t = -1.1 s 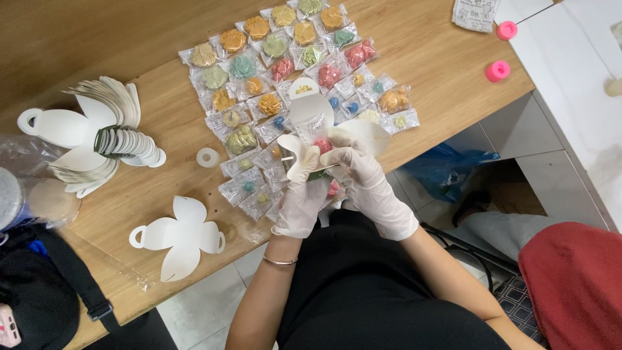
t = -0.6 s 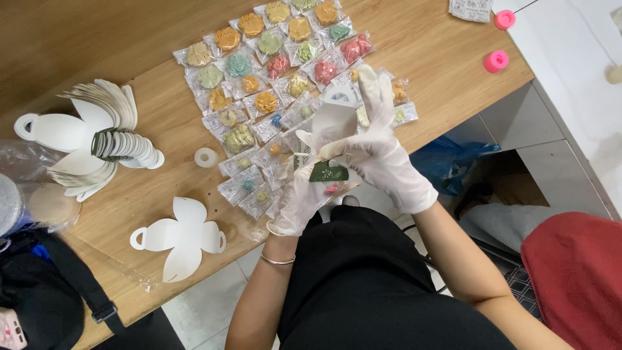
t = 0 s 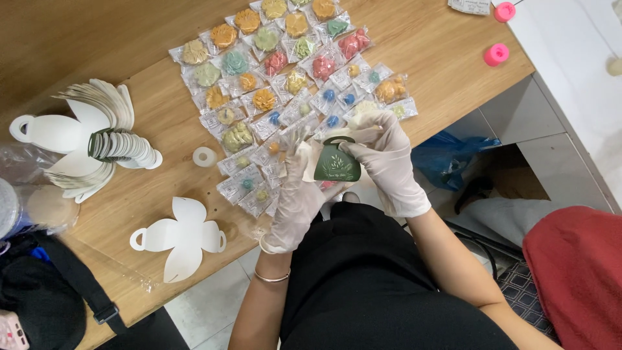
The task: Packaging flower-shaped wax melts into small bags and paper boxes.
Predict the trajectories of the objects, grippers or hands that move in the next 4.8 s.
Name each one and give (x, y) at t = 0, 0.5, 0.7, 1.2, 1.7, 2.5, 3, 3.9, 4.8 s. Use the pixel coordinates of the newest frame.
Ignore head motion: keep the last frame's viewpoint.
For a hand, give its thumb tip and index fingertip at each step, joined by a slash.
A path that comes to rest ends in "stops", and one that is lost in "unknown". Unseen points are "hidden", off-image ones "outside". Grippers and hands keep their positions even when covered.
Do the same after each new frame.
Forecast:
green and white petal-fold paper box: (332, 158) (323, 164) (321, 166) (329, 155) (428, 63) (535, 1) (541, 8) (507, 39) outside
left hand: (299, 153)/(309, 134) (309, 157)/(309, 128) (315, 159)/(312, 130) (322, 155)/(323, 144) (387, 101)/(372, 81) (434, 41)/(424, 34) (470, 46)/(439, 34) (452, 67)/(404, 61) (386, 160)/(378, 155)
right hand: (345, 145)/(359, 124) (336, 153)/(347, 131) (337, 155)/(345, 136) (350, 151)/(345, 126) (401, 99)/(398, 80) (534, 7)/(474, 5) (492, 34)/(462, 22) (456, 91)/(457, 78) outside

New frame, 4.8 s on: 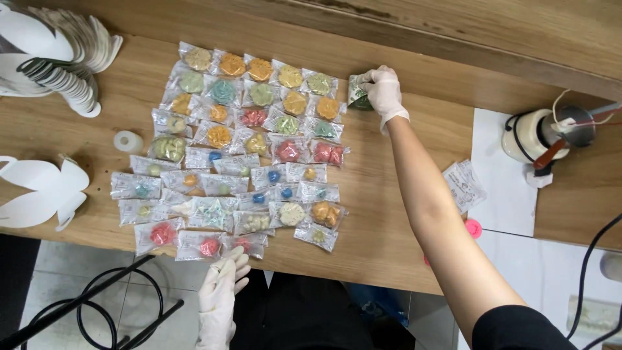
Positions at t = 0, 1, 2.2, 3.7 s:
green and white petal-fold paper box: (361, 92) (212, 106) hidden hidden
green and white petal-fold paper box: (44, 192) (44, 192) outside (283, 246)
bagged pink-red flower wax melt: (243, 244) (243, 244) (245, 245) (291, 245)
left hand: (231, 264)/(238, 253) outside outside/(33, 221) (282, 249)/(289, 236)
right hand: (360, 86)/(360, 81) (164, 202)/(156, 201) (236, 259)/(234, 235) (266, 259)/(282, 248)

